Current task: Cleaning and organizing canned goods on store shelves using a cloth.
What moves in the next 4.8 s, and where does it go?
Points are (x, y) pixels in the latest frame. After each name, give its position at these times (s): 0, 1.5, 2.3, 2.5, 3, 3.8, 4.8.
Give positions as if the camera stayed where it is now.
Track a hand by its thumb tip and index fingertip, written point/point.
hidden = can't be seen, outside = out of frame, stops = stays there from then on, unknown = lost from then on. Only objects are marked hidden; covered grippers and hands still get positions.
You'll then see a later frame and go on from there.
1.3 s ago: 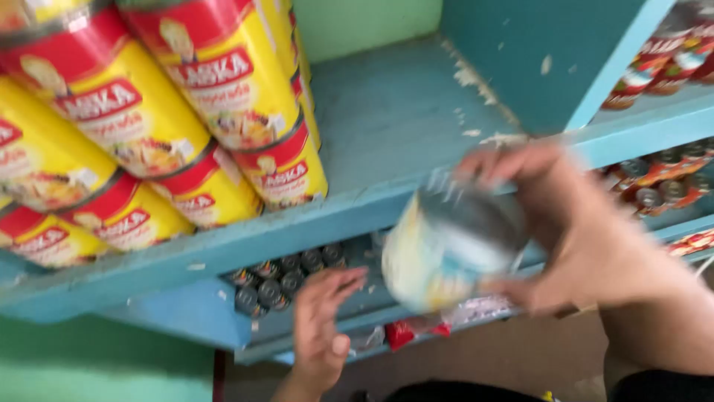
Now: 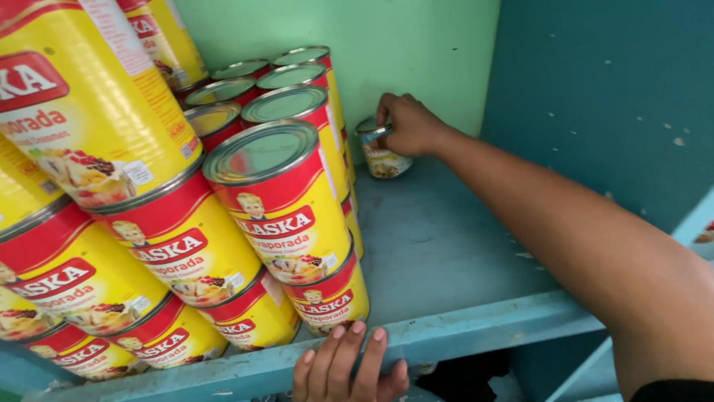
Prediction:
light blue Doreen milk can: (384, 150) (381, 147) (379, 146) (377, 146) (367, 138) stops
light blue Doreen milk can: hidden hidden hidden hidden hidden (442, 328) (442, 377)
left hand: (404, 365)/(378, 332) (403, 359)/(383, 329) (404, 359)/(383, 328) (403, 358)/(380, 328) (392, 342)/(370, 316) (434, 344)/(421, 323) outside/(432, 354)
right hand: (377, 148)/(384, 126) (394, 148)/(379, 129) (392, 150)/(377, 129) (403, 156)/(373, 116) (468, 321)/(461, 308) (442, 347)/(458, 309) (489, 332)/(479, 309)

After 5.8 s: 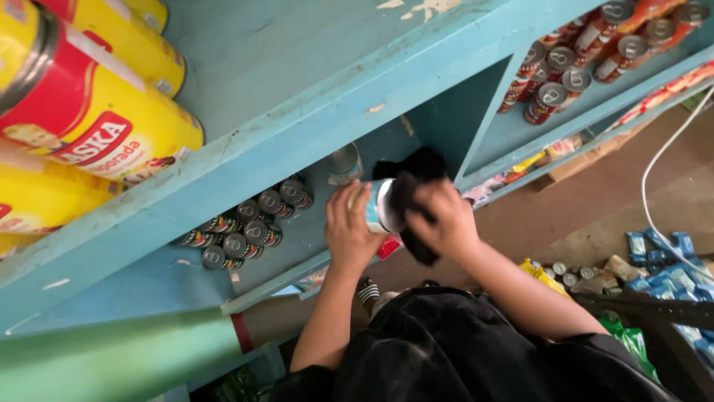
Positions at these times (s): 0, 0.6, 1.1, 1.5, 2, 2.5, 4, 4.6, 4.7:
light blue Doreen milk can: (377, 207) (377, 216) (385, 213) (387, 227) (397, 220) (392, 229) (394, 222) (407, 231) (403, 227)
black cloth: (413, 195) (473, 320) (484, 295) hidden (509, 311) (519, 301) (526, 329) (599, 357) (560, 302)
left hand: (400, 214)/(371, 185) (392, 221)/(379, 197) (390, 212)/(370, 195) (402, 231)/(377, 222) (404, 221)/(400, 215) (401, 234)/(394, 230) (398, 225)/(394, 206) (414, 238)/(413, 211) (404, 240)/(406, 209)
right hand: (408, 214)/(413, 196) (416, 212)/(416, 189) (431, 285)/(417, 273) (477, 245)/(462, 222) (438, 269)/(434, 249) (443, 267)/(439, 245) (431, 258)/(429, 241) (439, 237)/(435, 219) (431, 267)/(425, 249)

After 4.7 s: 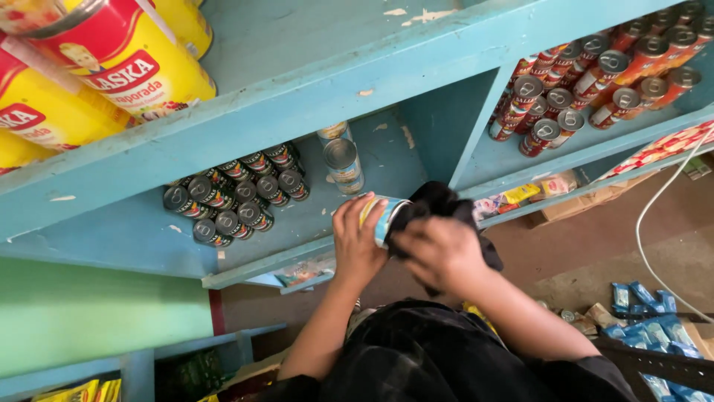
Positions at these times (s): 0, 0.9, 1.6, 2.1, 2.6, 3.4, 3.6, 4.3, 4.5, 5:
light blue Doreen milk can: (383, 219) (372, 213) (368, 210) (381, 217) (377, 222) (389, 217) (398, 232) (404, 230) (403, 234) (390, 232)
black cloth: (440, 214) (416, 259) (398, 254) (409, 260) (414, 263) (416, 258) (432, 260) (423, 267) (438, 251) (419, 262)
left hand: (383, 233)/(387, 200) (375, 219)/(382, 202) (370, 216)/(378, 196) (382, 221)/(387, 199) (379, 227)/(390, 207) (387, 222)/(400, 201) (399, 233)/(409, 212) (399, 232)/(417, 216) (401, 235)/(418, 217) (389, 239)/(402, 215)
right hand: (401, 256)/(397, 238) (403, 257)/(400, 240) (401, 246)/(398, 229) (406, 228)/(407, 213) (414, 217)/(418, 206) (419, 214)/(427, 217) (435, 202)/(442, 192) (429, 239)/(432, 236) (449, 201)/(458, 193) (428, 218)/(435, 211)

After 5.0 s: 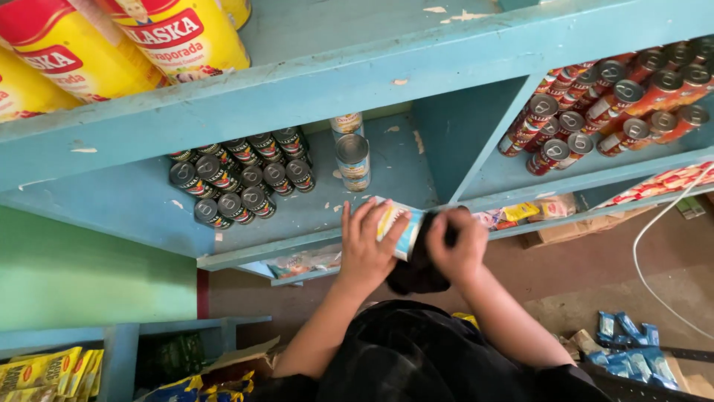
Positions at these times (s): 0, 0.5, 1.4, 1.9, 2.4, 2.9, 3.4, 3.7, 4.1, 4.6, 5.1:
light blue Doreen milk can: (397, 228) (385, 229) (385, 218) (370, 202) (391, 196) (405, 193) (409, 187) (393, 218) (407, 233) (417, 251) (418, 219)
black cloth: (421, 262) (451, 238) (458, 232) (399, 212) (390, 197) (394, 213) (399, 216) (416, 247) (434, 264) (450, 280) (415, 265)
left hand: (395, 236)/(412, 212) (401, 243)/(371, 201) (404, 239)/(369, 187) (382, 237)/(375, 185) (376, 194)/(400, 200) (383, 190)/(411, 201) (396, 199)/(418, 195) (386, 205)/(413, 197) (405, 219)/(436, 207) (400, 249)/(439, 224) (400, 217)/(425, 206)
right hand: (435, 220)/(442, 213) (495, 186)/(509, 176) (506, 184)/(516, 178) (405, 260)/(407, 226) (357, 207)/(365, 191) (366, 220)/(380, 198) (367, 219)/(380, 195) (418, 201)/(439, 180) (449, 219)/(467, 201) (480, 240)/(492, 218) (421, 248)/(467, 239)

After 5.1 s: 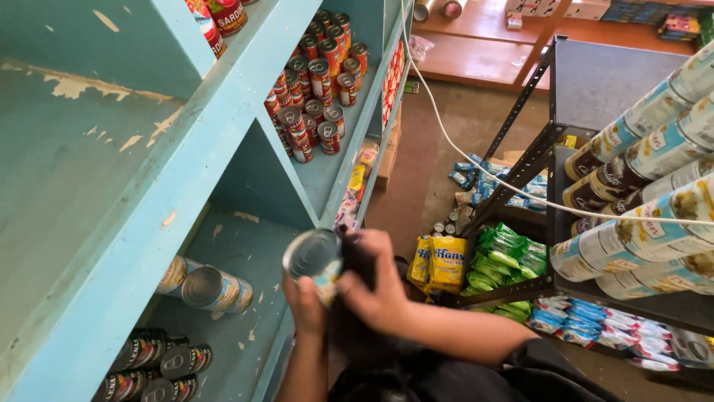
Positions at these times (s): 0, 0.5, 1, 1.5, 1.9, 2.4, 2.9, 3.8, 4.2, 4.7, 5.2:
light blue Doreen milk can: (315, 265) (324, 275) (340, 291) (331, 288) (314, 258) (331, 281) (357, 283) (338, 264) (337, 263) (336, 267) (340, 271)
black cloth: (354, 293) (356, 306) (374, 292) (371, 281) (361, 265) (371, 285) (395, 279) (371, 294) (372, 288) (376, 291) (375, 303)
left hand: (305, 280)/(308, 251) (314, 289)/(316, 254) (316, 298)/(336, 269) (308, 286)/(329, 262) (296, 274)/(316, 259) (300, 279)/(327, 260) (335, 278)/(353, 252) (312, 261)/(335, 244) (317, 262)/(338, 241) (299, 250)/(346, 249) (316, 272)/(337, 246)
right hand: (342, 279)/(355, 239) (350, 274)/(356, 236) (358, 252)/(354, 225) (347, 285)/(355, 231) (336, 315)/(330, 296) (354, 263)/(364, 235) (377, 252)/(392, 222) (356, 289)/(374, 259) (356, 286)/(375, 252) (359, 293)/(377, 263) (363, 290)/(373, 257)

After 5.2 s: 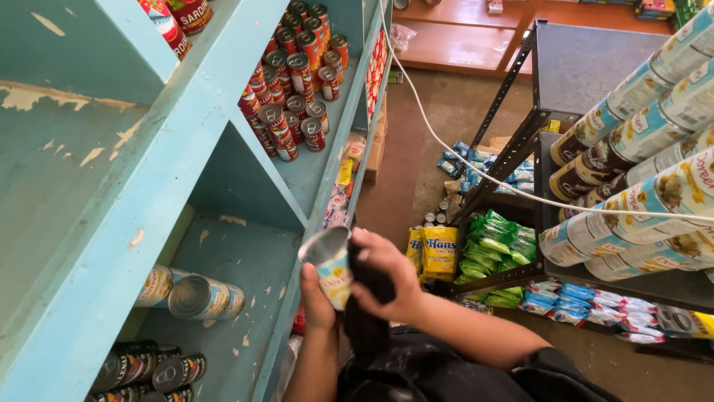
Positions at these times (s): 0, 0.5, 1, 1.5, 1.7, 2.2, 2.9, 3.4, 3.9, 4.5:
light blue Doreen milk can: (331, 267) (329, 261) (332, 266) (342, 278) (323, 264) (321, 260) (346, 274) (346, 258) stops
black cloth: (367, 299) (363, 292) (364, 284) (375, 278) (358, 291) (351, 289) (385, 283) (379, 281) (372, 283) (368, 283)
left hand: (307, 269)/(327, 242) (308, 265)/(328, 246) (313, 271)/(330, 247) (316, 277)/(336, 250) (304, 268)/(323, 245) (301, 262)/(322, 237) (329, 265)/(340, 242) (331, 254)/(346, 237) (328, 261)/(335, 233) (319, 260)/(332, 235)
right hand: (354, 286)/(362, 253) (350, 284)/(359, 245) (354, 278)/(361, 240) (360, 271)/(365, 221) (339, 302)/(351, 251) (330, 305)/(344, 249) (356, 275)/(366, 218) (356, 284)/(375, 229) (353, 282)/(374, 229) (352, 277)/(369, 229)

